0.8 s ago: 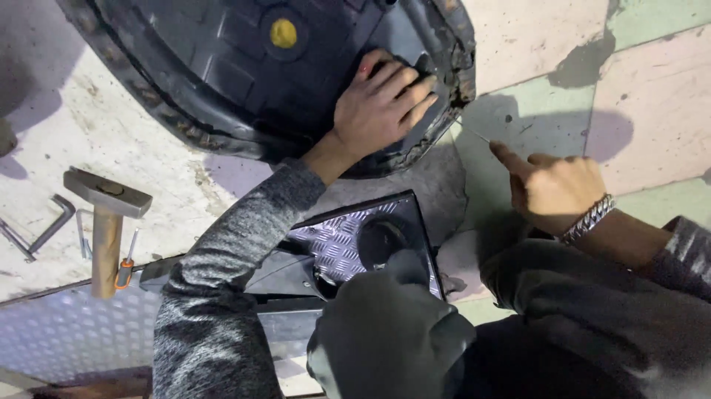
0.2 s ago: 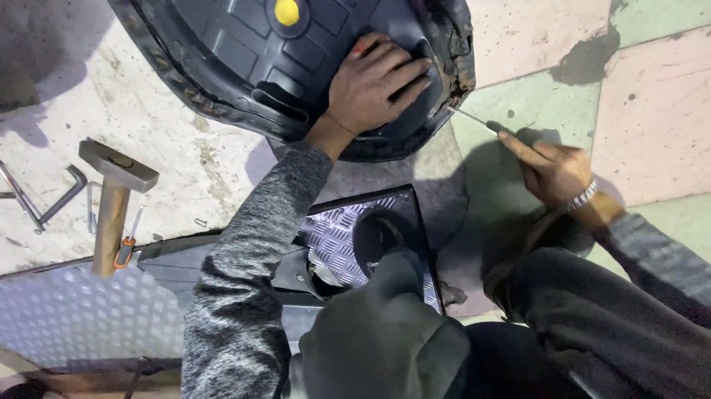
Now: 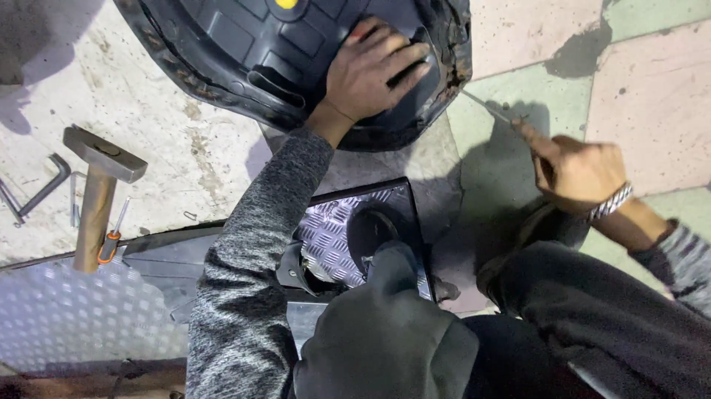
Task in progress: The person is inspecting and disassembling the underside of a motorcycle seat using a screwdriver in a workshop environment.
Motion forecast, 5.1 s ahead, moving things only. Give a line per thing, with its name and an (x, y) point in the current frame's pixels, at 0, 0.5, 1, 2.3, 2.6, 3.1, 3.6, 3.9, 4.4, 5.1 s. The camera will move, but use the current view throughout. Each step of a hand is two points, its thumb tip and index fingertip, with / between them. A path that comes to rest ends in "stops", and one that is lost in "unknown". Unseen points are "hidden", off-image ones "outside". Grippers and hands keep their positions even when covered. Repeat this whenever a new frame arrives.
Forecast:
black motorcycle seat: (302, 39) (297, 44) (293, 24) (295, 56) (286, 35) outside (302, 27) (308, 36) stops
long metal screwdriver: (511, 121) (497, 108) (515, 100) (460, 111) (458, 96) (501, 119) (568, 94) (460, 58) (494, 64) (493, 62)
left hand: (427, 68)/(428, 48) (425, 63)/(424, 47) (417, 59)/(420, 42) (406, 58)/(404, 53) (402, 51)/(406, 42) (408, 31)/(409, 27) (414, 49)/(421, 38) (420, 46)/(419, 35) (408, 43)/(407, 31) (410, 40)/(407, 30)
right hand: (540, 149)/(522, 121) (528, 137)/(529, 129) (545, 104)/(515, 93) (467, 140)/(500, 145) (464, 141)/(483, 135) (534, 140)/(504, 112) (573, 108)/(571, 91) (448, 74)/(469, 81) (475, 93)/(490, 103) (450, 86)/(454, 99)

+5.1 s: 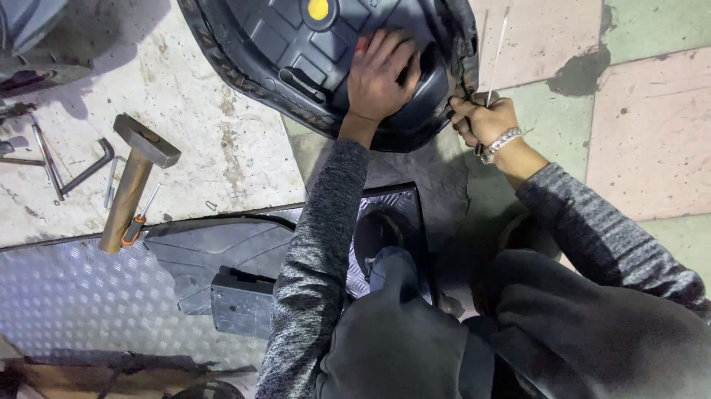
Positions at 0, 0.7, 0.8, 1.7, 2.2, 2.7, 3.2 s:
black motorcycle seat: (331, 47) (333, 56) (334, 55) (336, 63) stops
long metal screwdriver: (492, 80) (448, 124) (444, 123) (436, 134) (431, 128) (508, 150) (434, 148)
right hand: (453, 99)/(457, 110) (453, 128)/(449, 103) (452, 128)/(449, 110) (455, 125)/(447, 116) (451, 128)/(450, 120) (520, 171)/(512, 157) (446, 136)/(435, 118)

